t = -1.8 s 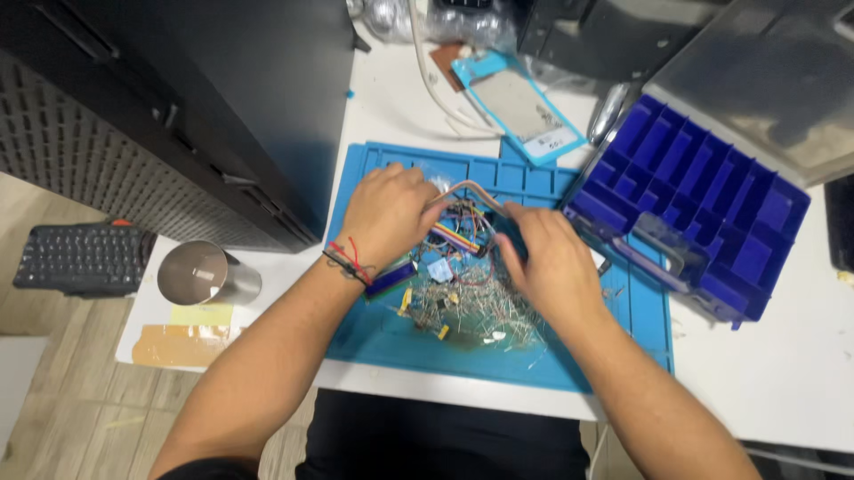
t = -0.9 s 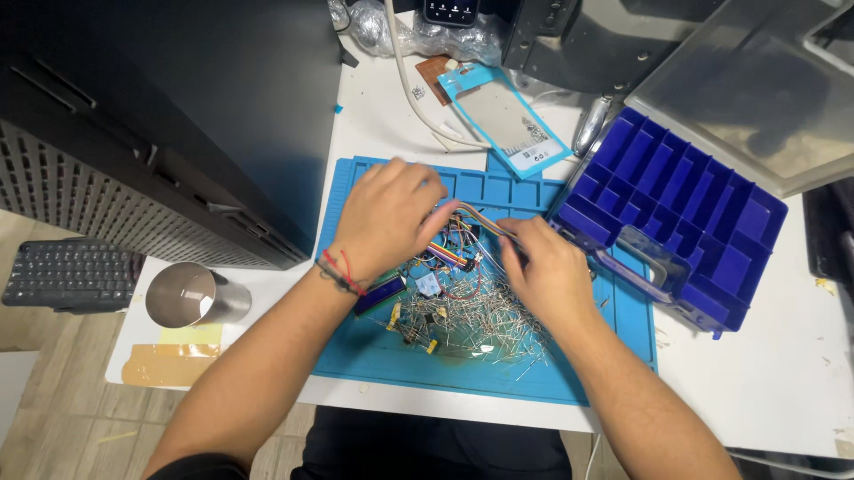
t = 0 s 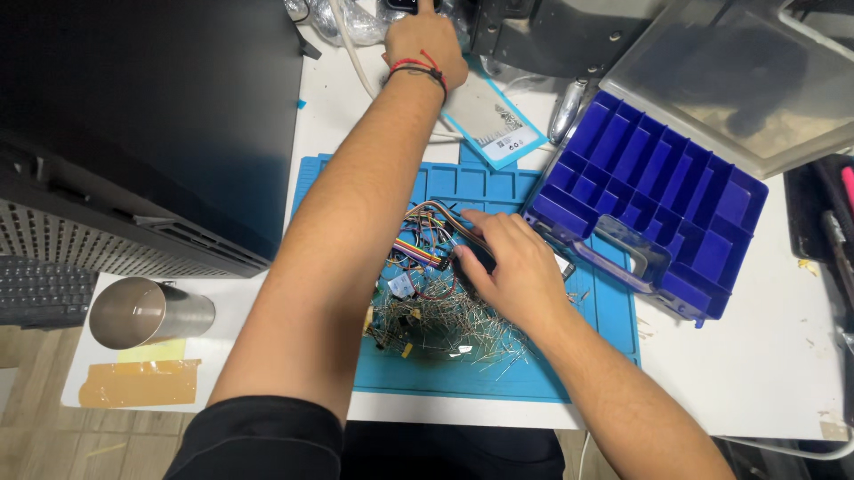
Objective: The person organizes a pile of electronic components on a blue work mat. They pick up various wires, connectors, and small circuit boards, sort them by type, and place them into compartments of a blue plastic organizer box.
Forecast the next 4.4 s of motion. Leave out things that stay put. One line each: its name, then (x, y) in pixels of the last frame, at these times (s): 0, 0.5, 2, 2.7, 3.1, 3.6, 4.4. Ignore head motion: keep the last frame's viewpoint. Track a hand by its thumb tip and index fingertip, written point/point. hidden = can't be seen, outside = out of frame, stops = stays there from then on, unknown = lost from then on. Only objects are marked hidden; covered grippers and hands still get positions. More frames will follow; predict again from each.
LCD module with green circuit board: (354, 296) (354, 296) (354, 296) (363, 290) (426, 241) (454, 241) (456, 249)
left hand: (449, 57)/(433, 46) (425, 194)/(405, 192) (382, 236)/(359, 239) (357, 303)/(340, 288) (425, 263)/(429, 220) (440, 249)/(441, 231) (445, 279)/(445, 285)
right hand: (462, 249)/(465, 215) (463, 249)/(462, 218) (469, 243)/(470, 233) (462, 244)/(459, 238) (446, 275)/(453, 233) (470, 254)/(483, 217) (437, 301)/(481, 204)

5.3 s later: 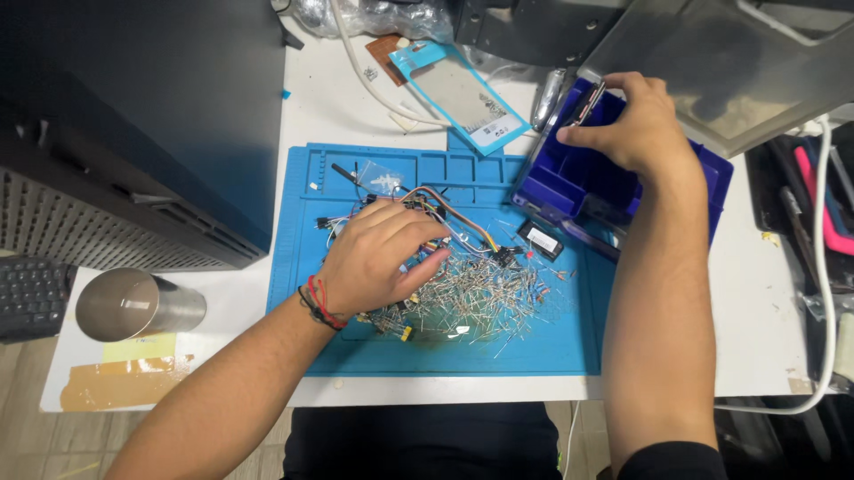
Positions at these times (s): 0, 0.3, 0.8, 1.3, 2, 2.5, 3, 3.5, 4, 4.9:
LCD module with green circuit board: (584, 105) (583, 108) (577, 111) (566, 115) stops
long rainbow ribbon cable: (430, 191) (430, 191) (430, 191) (430, 191) (424, 192) (436, 164) (455, 211) (414, 228) (457, 174) (507, 215)
left hand: (450, 250)/(445, 236) (448, 245)/(443, 232) (445, 241)/(441, 235) (423, 216)/(421, 211) (395, 219)/(382, 210) (388, 190)/(391, 183) (408, 223)/(444, 206) (407, 217)/(406, 204) (389, 192)/(381, 182) (432, 228)/(446, 213)
right hand: (563, 138)/(603, 83) (561, 142)/(602, 82) (560, 137)/(589, 91) (605, 98)/(643, 40) (484, 225)/(480, 222) (479, 217)/(477, 211) (486, 216)/(474, 197) (460, 245)/(440, 244) (548, 183)/(547, 182) (483, 262)/(499, 179)

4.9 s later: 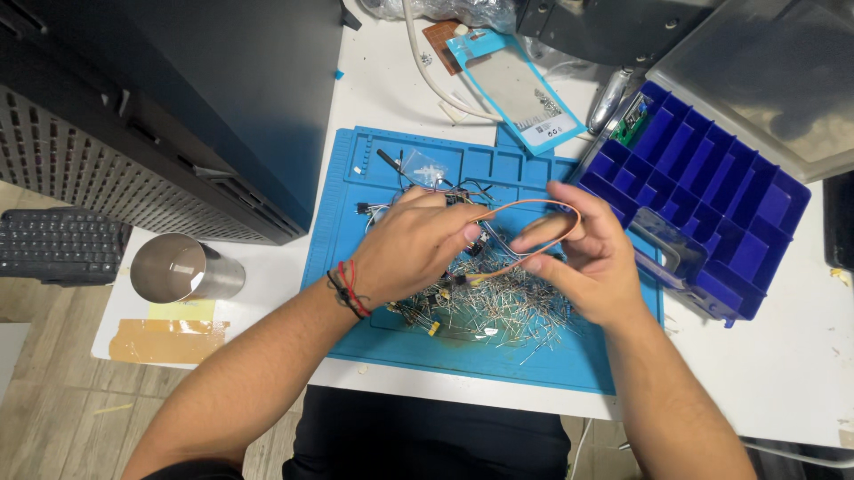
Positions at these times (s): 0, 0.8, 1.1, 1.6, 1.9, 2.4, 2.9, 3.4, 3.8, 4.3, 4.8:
long rainbow ribbon cable: (554, 220) (526, 226) (529, 222) (523, 225) (518, 235) (511, 234) (474, 232) (488, 246) (492, 252) (492, 258) (494, 271)
left hand: (475, 227)/(490, 212) (482, 239)/(490, 216) (475, 231)/(486, 211) (474, 217)/(481, 204) (482, 236)/(482, 215) (474, 228)/(465, 220) (453, 204)/(454, 202) (474, 235)/(507, 226) (473, 276)/(502, 220) (480, 261)/(502, 245) (486, 271)/(486, 268)
right hand: (522, 266)/(551, 182) (533, 220)/(561, 219) (544, 212)/(556, 211) (524, 230)/(542, 220) (521, 234)/(533, 229) (514, 240)/(514, 229) (485, 271)/(475, 238) (476, 260)/(495, 232) (480, 256)/(489, 234) (491, 257)/(492, 244) (490, 263)/(492, 262)

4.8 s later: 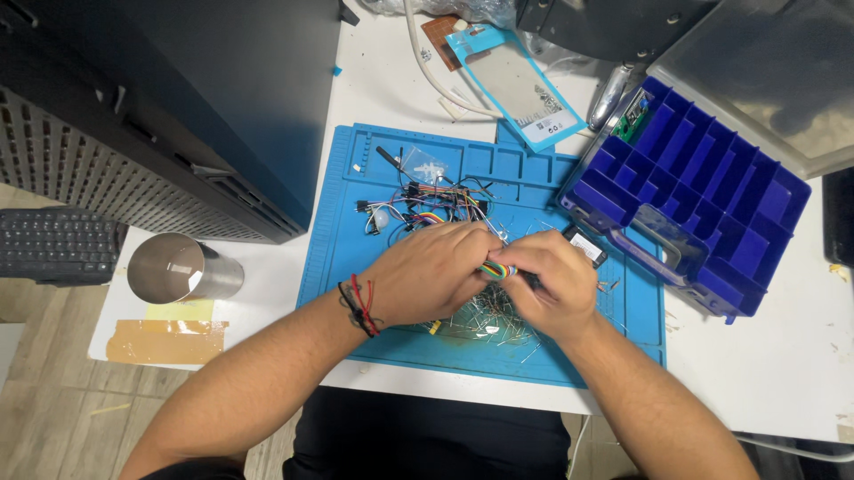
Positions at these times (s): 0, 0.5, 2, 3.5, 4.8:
long rainbow ribbon cable: (496, 269) (504, 241) (490, 240) (508, 229) (659, 123)
left hand: (488, 269)/(488, 266) (483, 251)/(507, 221) (483, 257)/(482, 235) (489, 245)/(496, 200) (492, 282)/(476, 254)
right hand: (493, 261)/(494, 260) (510, 243)/(517, 236) (508, 244)/(504, 229) (509, 245)/(531, 239) (639, 137)/(655, 126)

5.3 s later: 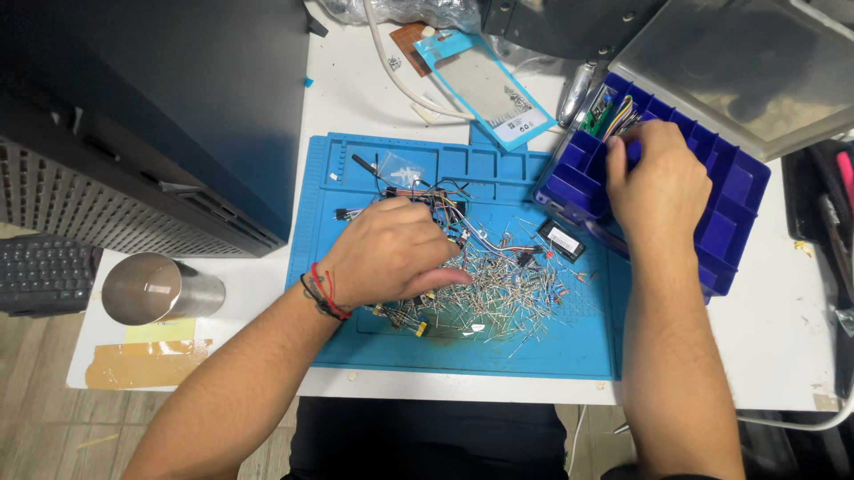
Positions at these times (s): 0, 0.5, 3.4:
left hand: (472, 285)/(441, 260) (448, 231)/(429, 223) unknown
right hand: (616, 142)/(625, 143) (611, 142)/(613, 130) (574, 187)/(562, 213)

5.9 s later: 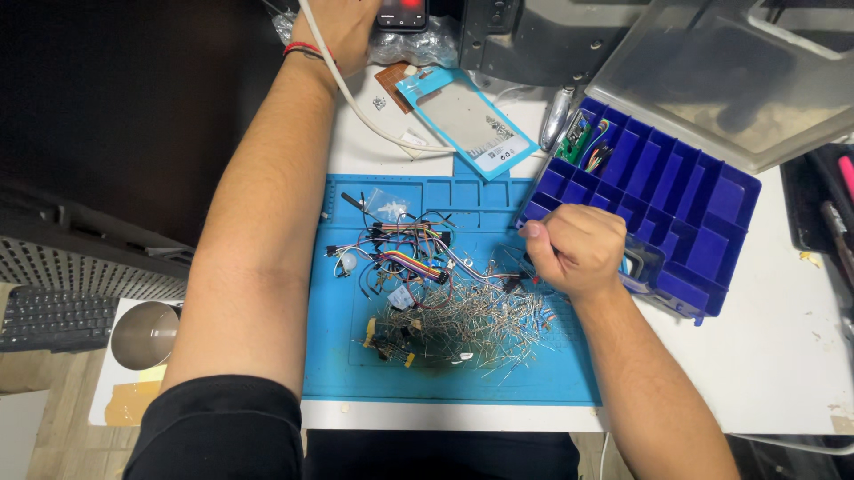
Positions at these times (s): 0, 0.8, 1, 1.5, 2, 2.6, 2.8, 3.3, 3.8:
rainbow ribbon cable with black connectors: (411, 263) (411, 263) (411, 263) (409, 262) (426, 261) (432, 244) (409, 234) (441, 245) (445, 241)
left hand: (346, 26)/(367, 6) (337, 104)/(330, 69) (356, 141)/(347, 133) (390, 267)/(390, 253) (411, 272)/(396, 261) (422, 262)/(400, 253) (387, 252)/(388, 243) (401, 256)/(415, 251) (429, 243)/(429, 233)
right hand: (533, 218)/(543, 249) (537, 223)/(533, 251) (527, 229)/(550, 261) (490, 253)/(525, 278) (445, 273)/(443, 240) (460, 242)/(450, 235) (459, 240)/(448, 222) (459, 264)/(458, 213) (465, 232)/(461, 237)

